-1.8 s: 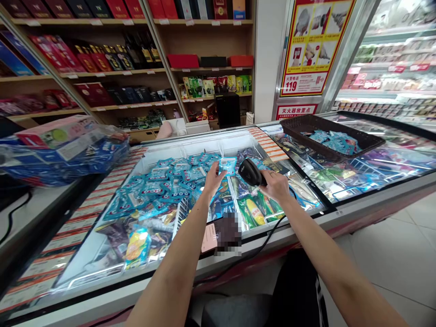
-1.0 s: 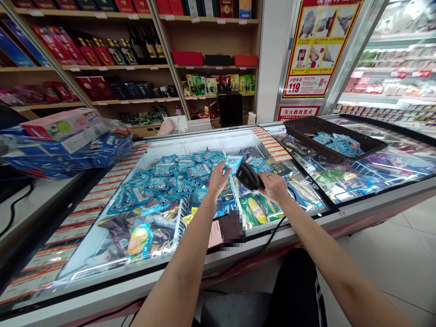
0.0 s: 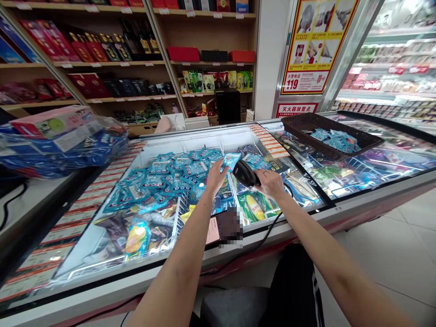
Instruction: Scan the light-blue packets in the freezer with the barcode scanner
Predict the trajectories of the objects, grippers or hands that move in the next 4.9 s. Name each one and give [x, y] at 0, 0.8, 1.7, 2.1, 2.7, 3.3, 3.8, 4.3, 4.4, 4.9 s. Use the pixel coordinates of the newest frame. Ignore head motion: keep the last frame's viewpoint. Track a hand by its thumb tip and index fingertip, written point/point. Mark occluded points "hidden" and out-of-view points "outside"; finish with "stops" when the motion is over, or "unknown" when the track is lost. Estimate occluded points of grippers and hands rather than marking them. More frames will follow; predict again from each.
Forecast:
black barcode scanner: [246, 174] [247, 173] [254, 169] [258, 167] [267, 162] [266, 162] [255, 170] [251, 172] stops
light-blue packet: [231, 162] [231, 161] [205, 173] hidden hidden hidden hidden hidden hidden hidden
left hand: [230, 166]/[227, 161] [229, 166]/[226, 161] [202, 176]/[202, 166] [217, 184]/[221, 176] [235, 172]/[228, 168] [243, 172]/[233, 156] [235, 169]/[229, 157] stops
right hand: [257, 181]/[255, 173] [258, 180]/[256, 173] [262, 178]/[263, 171] [266, 176]/[268, 169] [273, 172]/[276, 165] [272, 172]/[275, 164] [264, 178]/[264, 170] [262, 180]/[260, 171] stops

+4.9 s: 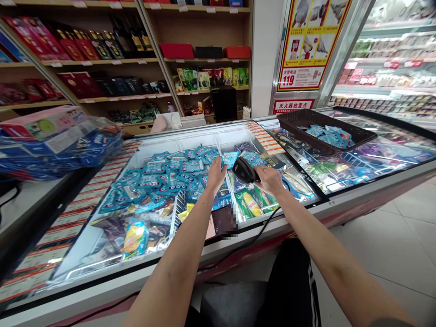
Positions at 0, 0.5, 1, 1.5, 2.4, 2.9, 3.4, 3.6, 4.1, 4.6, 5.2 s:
black barcode scanner: [245, 171] [244, 171] [247, 168] [248, 167] [253, 165] [255, 163] [265, 155] [268, 151] [272, 149] [253, 156] [247, 165]
light-blue packet: [230, 160] [230, 159] [229, 158] [215, 158] [209, 165] hidden hidden hidden hidden hidden hidden
light-blue packet: hidden hidden hidden hidden hidden hidden [251, 159] [251, 159] [253, 158] [237, 168] [230, 168]
left hand: [227, 165]/[222, 156] [228, 165]/[223, 156] [229, 165]/[222, 157] [216, 166]/[205, 151] [219, 182]/[223, 172] [207, 174]/[212, 171] [221, 169]/[222, 163] [241, 165]/[238, 156] [258, 164]/[255, 154] [232, 174]/[238, 170] [230, 174]/[223, 169]
right hand: [256, 178]/[254, 170] [256, 177]/[253, 171] [258, 176]/[255, 169] [258, 175]/[257, 168] [261, 173]/[261, 165] [264, 172]/[265, 165] [269, 165]/[275, 159] [270, 162]/[277, 158] [272, 158]/[279, 155] [258, 166]/[263, 160] [255, 174]/[255, 166]

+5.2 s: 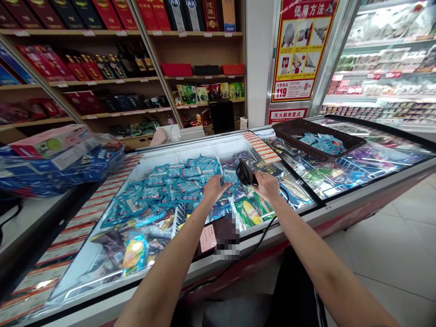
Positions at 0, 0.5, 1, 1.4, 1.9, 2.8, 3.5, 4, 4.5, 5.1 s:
black barcode scanner: [245, 174] [243, 176] [236, 183] [236, 184] [235, 185] [236, 184] [238, 180] [242, 177] [240, 180] [236, 187]
light-blue packet: [230, 178] [221, 169] [220, 170] [219, 171] [219, 172] [203, 167] [177, 178] hidden hidden hidden
left hand: [230, 183]/[223, 179] [218, 179]/[214, 171] unknown
right hand: [254, 182]/[254, 175] [252, 184]/[251, 177] [249, 188]/[246, 181] [248, 190]/[245, 183] [248, 190]/[245, 182] [248, 191]/[246, 182] [249, 188]/[248, 180] [250, 186]/[251, 178] [250, 187]/[249, 180] [247, 193]/[244, 185]

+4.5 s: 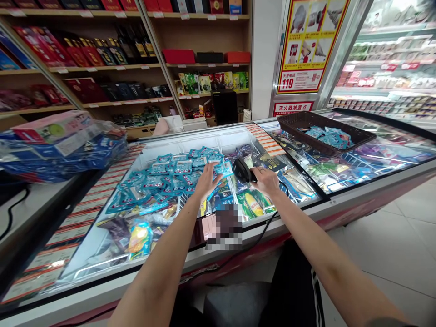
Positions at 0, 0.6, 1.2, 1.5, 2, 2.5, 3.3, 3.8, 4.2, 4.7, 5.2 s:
black barcode scanner: [243, 172] [238, 178] [238, 177] [238, 177] [238, 177] [238, 177] [238, 178] [237, 175] [231, 175] [222, 183] [222, 183]
light-blue packet: [223, 170] [221, 170] [222, 170] [222, 169] [222, 169] [222, 169] [198, 166] [178, 168] hidden hidden hidden
left hand: [222, 175]/[219, 164] [220, 175]/[219, 166] [220, 176]/[219, 166] [220, 176]/[220, 166] [220, 176]/[220, 167] [220, 176]/[219, 166] [201, 173]/[193, 166] [191, 178]/[183, 170] [193, 184]/[184, 163] [204, 193]/[202, 173] [175, 192]/[187, 213]
right hand: [253, 179]/[252, 172] [249, 184]/[247, 176] [250, 184]/[248, 176] [251, 184]/[249, 177] [250, 185]/[249, 177] [250, 185]/[248, 177] [249, 184]/[247, 176] [243, 186]/[244, 172] [242, 184]/[240, 161] [221, 176]/[221, 170] [253, 156]/[241, 185]

